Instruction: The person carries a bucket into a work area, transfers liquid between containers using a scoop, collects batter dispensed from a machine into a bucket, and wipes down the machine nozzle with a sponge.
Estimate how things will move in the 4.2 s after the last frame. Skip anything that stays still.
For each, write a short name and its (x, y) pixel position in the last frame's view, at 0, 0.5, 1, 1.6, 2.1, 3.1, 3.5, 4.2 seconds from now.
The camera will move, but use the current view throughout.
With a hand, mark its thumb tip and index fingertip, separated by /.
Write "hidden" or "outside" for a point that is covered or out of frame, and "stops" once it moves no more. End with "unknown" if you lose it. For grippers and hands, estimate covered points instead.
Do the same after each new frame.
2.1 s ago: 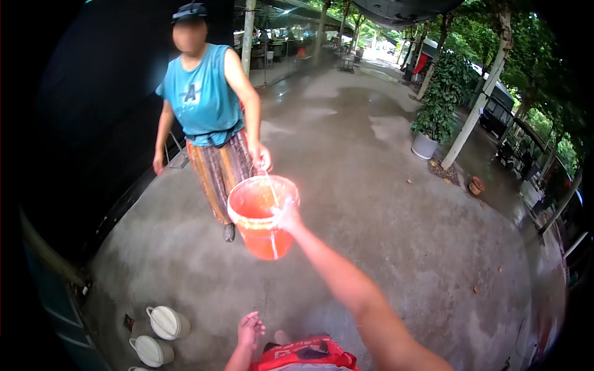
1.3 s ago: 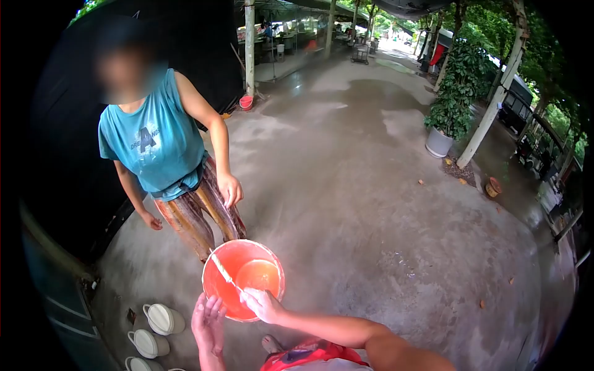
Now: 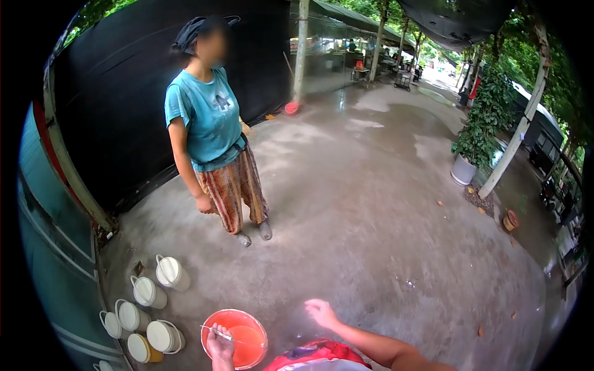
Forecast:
orange plastic bucket: (236, 339) (246, 340) (253, 345) (227, 362) outside outside (179, 370) outside
left hand: (210, 329)/(215, 325) (219, 344)/(221, 340) (222, 349)/(225, 347) (193, 360)/(198, 354) outside outside outside outside
right hand: (308, 307)/(307, 303) (329, 304)/(326, 300) (348, 295)/(345, 293) (359, 335)/(358, 335) (341, 343)/(341, 341) (340, 338)/(339, 338) (333, 316)/(331, 316) (274, 306)/(274, 304)

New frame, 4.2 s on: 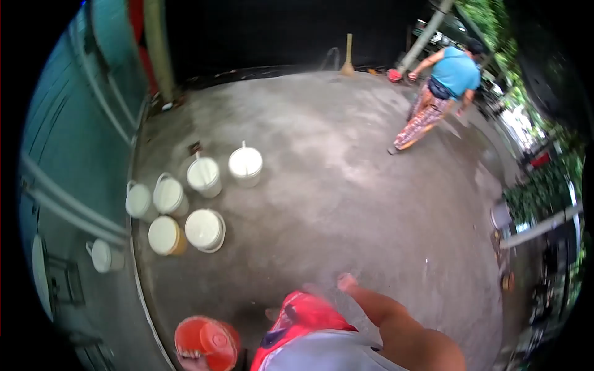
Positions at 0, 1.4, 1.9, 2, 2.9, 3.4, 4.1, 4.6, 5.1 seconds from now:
right hand: (343, 282)/(342, 279) (141, 282)/(144, 281) (97, 301)/(99, 303) (90, 310)/(91, 311) unknown

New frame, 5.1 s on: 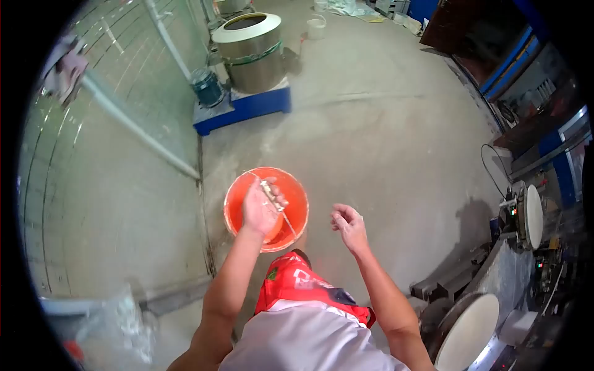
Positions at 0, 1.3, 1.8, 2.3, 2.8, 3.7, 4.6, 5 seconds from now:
orange plastic bucket: (266, 209) (357, 12) outside (289, 8) (277, 21) stops
green plastic scoop: hidden (250, 29) (250, 29) (250, 29) (250, 29) (250, 29) (249, 16) (252, 13)
left hand: (257, 179)/(273, 181) (322, 5)/(323, 7) (291, 7)/(291, 9) (273, 23)/(273, 24) (267, 13)/(266, 16) (266, 20)/(266, 23) (258, 9)/(258, 11) (263, 6)/(262, 7)
right hand: (337, 214)/(336, 208) (364, 5)/(364, 5) outside (291, 1)/(292, 1) (278, 16)/(278, 16) (259, 21)/(261, 23) (260, 7)/(260, 9) (254, 5)/(252, 4)

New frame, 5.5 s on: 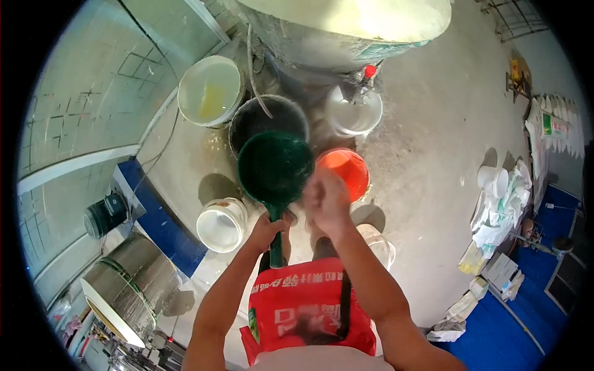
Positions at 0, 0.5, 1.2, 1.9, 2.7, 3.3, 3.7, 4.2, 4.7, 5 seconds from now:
green plastic scoop: (275, 171) (243, 168) (247, 150) (222, 132) (159, 153) (153, 138) (150, 136) (150, 122) (159, 113) (155, 109)
yellow plastic scraper: (212, 100) (212, 100) (212, 100) (212, 100) (212, 100) (212, 100) (206, 95) (200, 85) (207, 82) (214, 82)
left hand: (286, 224)/(285, 220) (258, 217)/(258, 216) (258, 186)/(259, 188) (233, 174)/(224, 167) (168, 191)/(174, 192) (153, 176)/(158, 174) (148, 169)/(155, 169) (147, 157)/(156, 158) (156, 149)/(164, 150) (149, 142)/(160, 135)
right hand: (325, 171)/(319, 184) (355, 184)/(351, 177) (273, 174)/(272, 161) (276, 158)/(278, 148) (215, 106)/(224, 96) (225, 96)/(227, 99) (213, 97)/(214, 96) (202, 94)/(206, 90) (205, 95)/(208, 92) (210, 97)/(213, 94)

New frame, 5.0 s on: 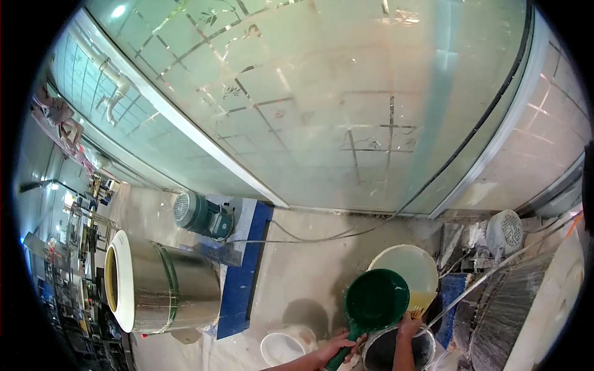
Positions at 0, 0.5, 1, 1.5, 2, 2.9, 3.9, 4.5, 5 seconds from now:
green plastic scoop: (376, 301) (382, 298) (387, 288) (400, 289) (410, 287) stops
yellow plastic scraper: (420, 303) (422, 309) (408, 353) (393, 355) (393, 355) hidden hidden hidden hidden
left hand: (354, 342)/(363, 337) (360, 340)/(366, 338) (367, 325)/(372, 324) (386, 309)/(384, 316) (337, 333)/(339, 332) outside outside outside outside
right hand: (406, 313)/(409, 311) (407, 316)/(411, 315) (399, 362)/(397, 361) (389, 363)/(389, 361) (390, 368)/(391, 368) unknown

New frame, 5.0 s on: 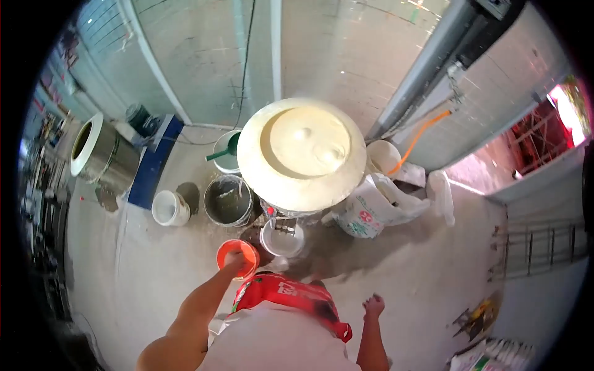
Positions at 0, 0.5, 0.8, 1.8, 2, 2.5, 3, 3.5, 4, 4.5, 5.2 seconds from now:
left hand: (243, 255)/(244, 254) (246, 305)/(244, 302) (255, 317)/(252, 313) (259, 327)/(256, 324) (266, 336)/(264, 334) (248, 309)/(245, 306) (236, 326)/(234, 323) (210, 332)/(211, 331) (242, 341)/(243, 341) (233, 329)/(233, 329) (213, 312)/(213, 311)
right hand: (371, 299)/(373, 295) (316, 159)/(317, 140) (304, 168)/(298, 148) (286, 164)/(279, 151) (294, 152)/(285, 140) (299, 99)/(293, 93) (264, 142)/(251, 147) (223, 216)/(224, 215) (234, 213)/(235, 211) (232, 212)/(232, 209) (263, 248)/(262, 245)

